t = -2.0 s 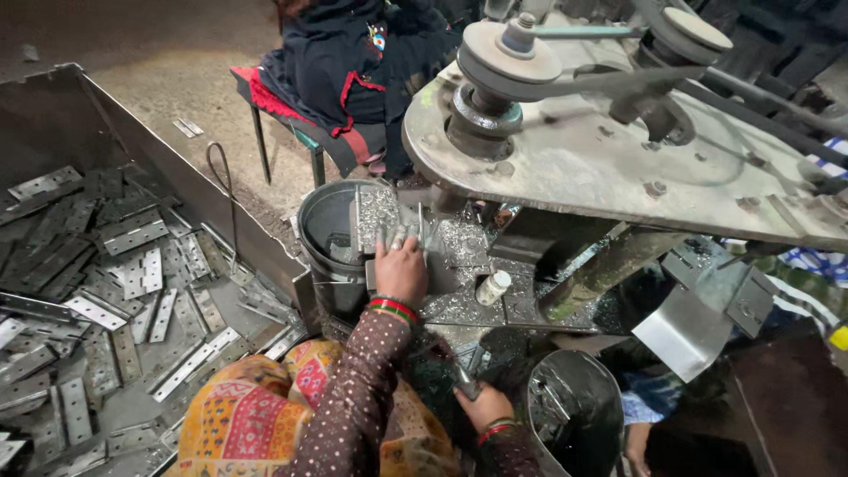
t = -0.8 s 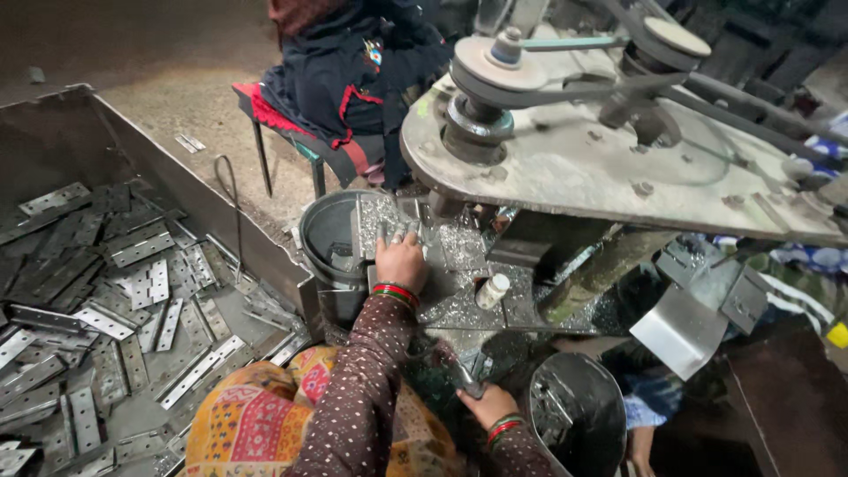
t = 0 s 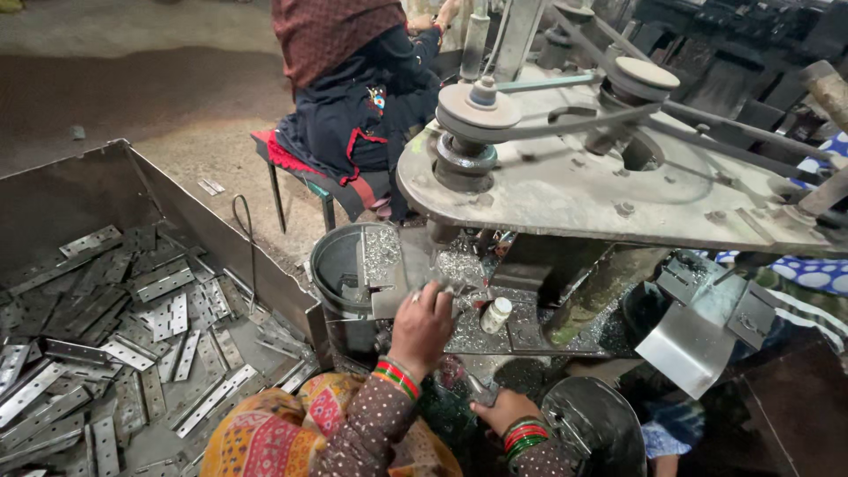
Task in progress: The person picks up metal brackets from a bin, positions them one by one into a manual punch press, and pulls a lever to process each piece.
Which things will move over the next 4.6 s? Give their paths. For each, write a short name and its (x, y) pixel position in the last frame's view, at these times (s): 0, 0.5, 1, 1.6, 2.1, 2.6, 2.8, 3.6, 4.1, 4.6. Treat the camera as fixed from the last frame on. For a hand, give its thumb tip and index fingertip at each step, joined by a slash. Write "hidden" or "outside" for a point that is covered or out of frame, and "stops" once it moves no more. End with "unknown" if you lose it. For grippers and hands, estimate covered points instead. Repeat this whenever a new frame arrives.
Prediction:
metal press lever: (476, 386) (473, 384) (472, 392) (473, 397) (473, 378) (470, 395) (472, 405) (474, 395) (470, 400) (473, 392)
steel hinge bracket: (440, 291) (404, 284) (423, 291) (416, 280) (418, 280) (411, 277) (415, 276) (411, 263) stops
left hand: (451, 305)/(444, 295) (420, 306)/(408, 286) (432, 321)/(427, 307) (424, 302)/(418, 288) (426, 306)/(422, 299) (423, 303)/(421, 298) (428, 295)/(421, 292) (421, 295)/(420, 296) stops

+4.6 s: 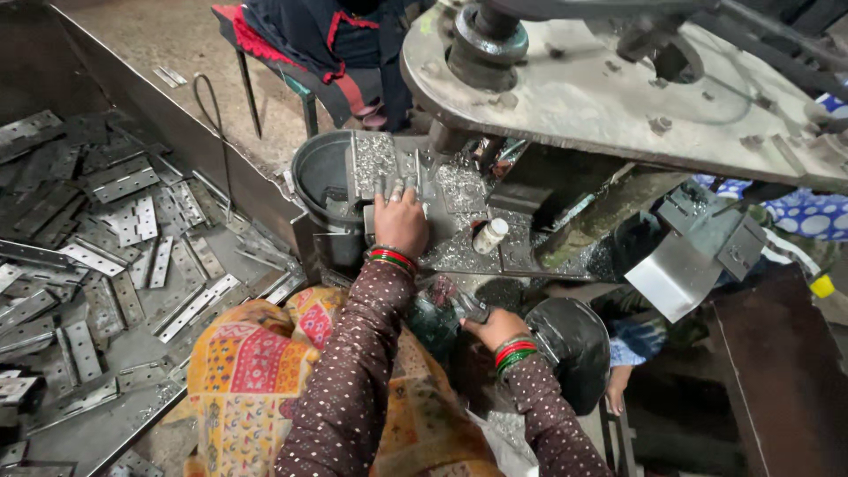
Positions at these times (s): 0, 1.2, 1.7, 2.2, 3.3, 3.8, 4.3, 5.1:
metal press lever: (466, 306) (474, 312) (485, 301) (482, 296) (474, 305) (473, 300) (473, 304) (468, 316)
steel hinge bracket: (412, 178) (367, 230) hidden hidden hidden hidden hidden hidden
steel hinge bracket: (188, 314) (188, 314) (188, 314) (201, 289) (437, 207) (437, 221) (423, 183) (423, 175)
left hand: (419, 212)/(417, 213) (355, 241)/(355, 222) (190, 321)/(187, 310) (212, 301)/(205, 309) (416, 239)/(414, 219) (447, 260)/(427, 241) (431, 221)/(422, 208) (431, 202)/(423, 197)
right hand: (464, 325)/(483, 326) (467, 327)/(489, 333) (479, 318)/(506, 324) (479, 316)/(495, 317) (468, 320)/(493, 323) (467, 318)/(487, 319) (467, 321)/(491, 325) (460, 325)/(479, 330)

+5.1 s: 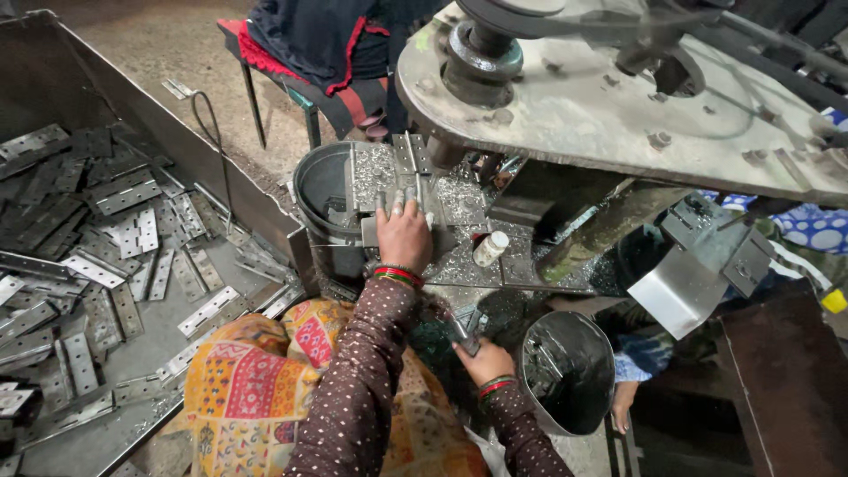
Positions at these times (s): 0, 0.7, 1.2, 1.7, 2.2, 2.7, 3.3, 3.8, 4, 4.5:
metal press lever: (462, 335) (461, 333) (462, 339) (466, 323) (469, 324) (471, 323) (464, 334) (472, 323) (469, 332) (471, 314)
steel hinge bracket: (416, 192) (414, 189) (416, 176) (427, 233) (437, 215) (418, 226) stops
left hand: (425, 218)/(418, 212) (412, 218)/(412, 219) (414, 210)/(414, 211) (421, 260)/(417, 250) (437, 231)/(435, 224) (419, 265)/(408, 243) (428, 245)/(424, 231) (429, 248)/(425, 241) stops
right hand: (454, 344)/(473, 350) (455, 346)/(471, 349) (456, 348)/(473, 351) (463, 340)/(484, 342) (464, 342)/(488, 346) (466, 340)/(488, 341) (457, 347)/(478, 351) (466, 343)/(491, 345) (463, 344)/(489, 349) (467, 333)/(491, 331)

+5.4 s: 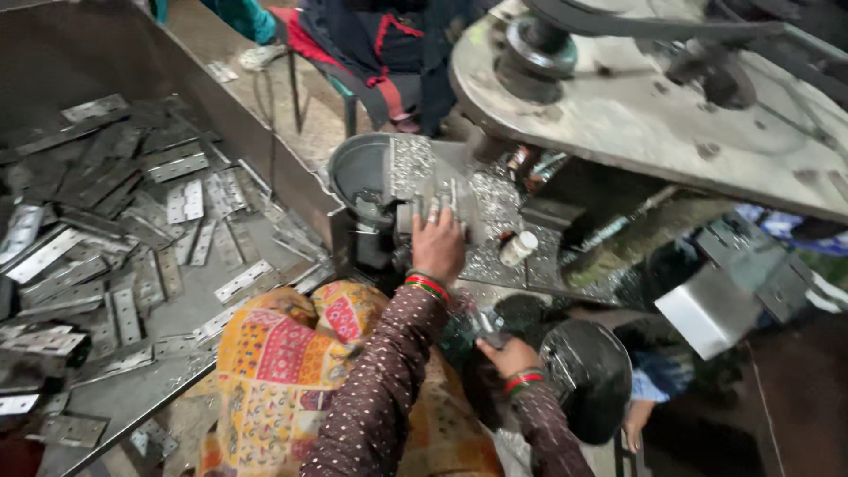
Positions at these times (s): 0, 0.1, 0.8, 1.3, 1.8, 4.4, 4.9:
metal press lever: (485, 329) (488, 324) (493, 313) (486, 332) (484, 333) hidden hidden
steel hinge bracket: (445, 203) (445, 202) (448, 197) (453, 196) (448, 182) hidden hidden
left hand: (460, 227)/(453, 222) (462, 225)/(452, 213) (458, 227)/(453, 214) (457, 231)/(454, 227) (450, 220)/(448, 217) (193, 339)/(196, 342) (199, 341)/(196, 327)
right hand: (480, 339)/(496, 341) (483, 340)/(502, 342) (490, 332)/(514, 335) (480, 342)/(496, 348) (478, 343)/(493, 348) unknown

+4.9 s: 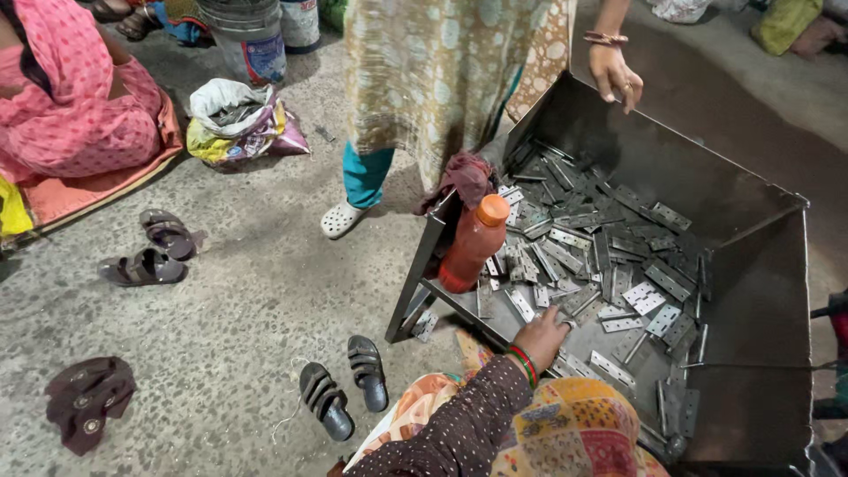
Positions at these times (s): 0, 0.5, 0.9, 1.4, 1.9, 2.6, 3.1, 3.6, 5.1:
left hand: (555, 338)/(564, 331) (540, 330)/(556, 321) outside outside outside outside outside outside outside

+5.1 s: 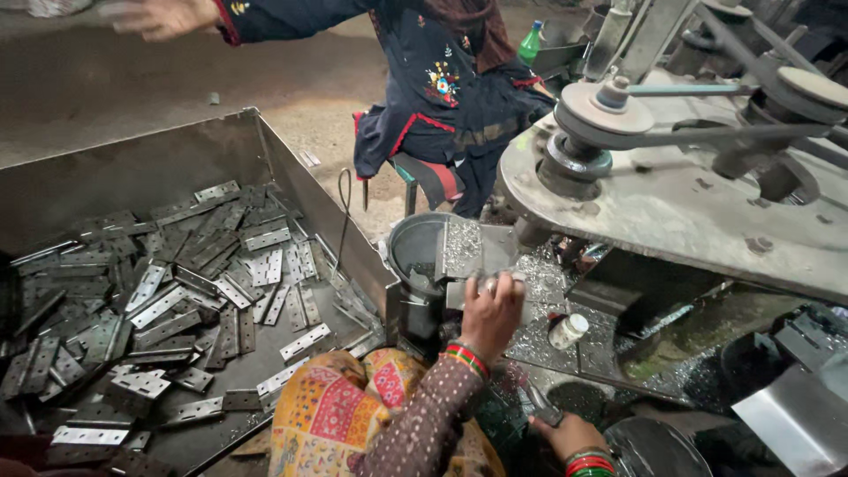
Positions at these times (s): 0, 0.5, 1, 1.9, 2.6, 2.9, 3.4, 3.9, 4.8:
steel hinge bracket: (501, 282) (494, 304) (497, 279) (497, 276) (499, 267) (498, 264) stops
left hand: (513, 297)/(514, 289) (508, 337)/(500, 322) (506, 304)/(499, 295) (503, 301)/(500, 292) (502, 298)/(502, 294) (500, 294)/(499, 291) (497, 287)/(497, 284) (499, 292)/(497, 288) (496, 292)/(495, 291)

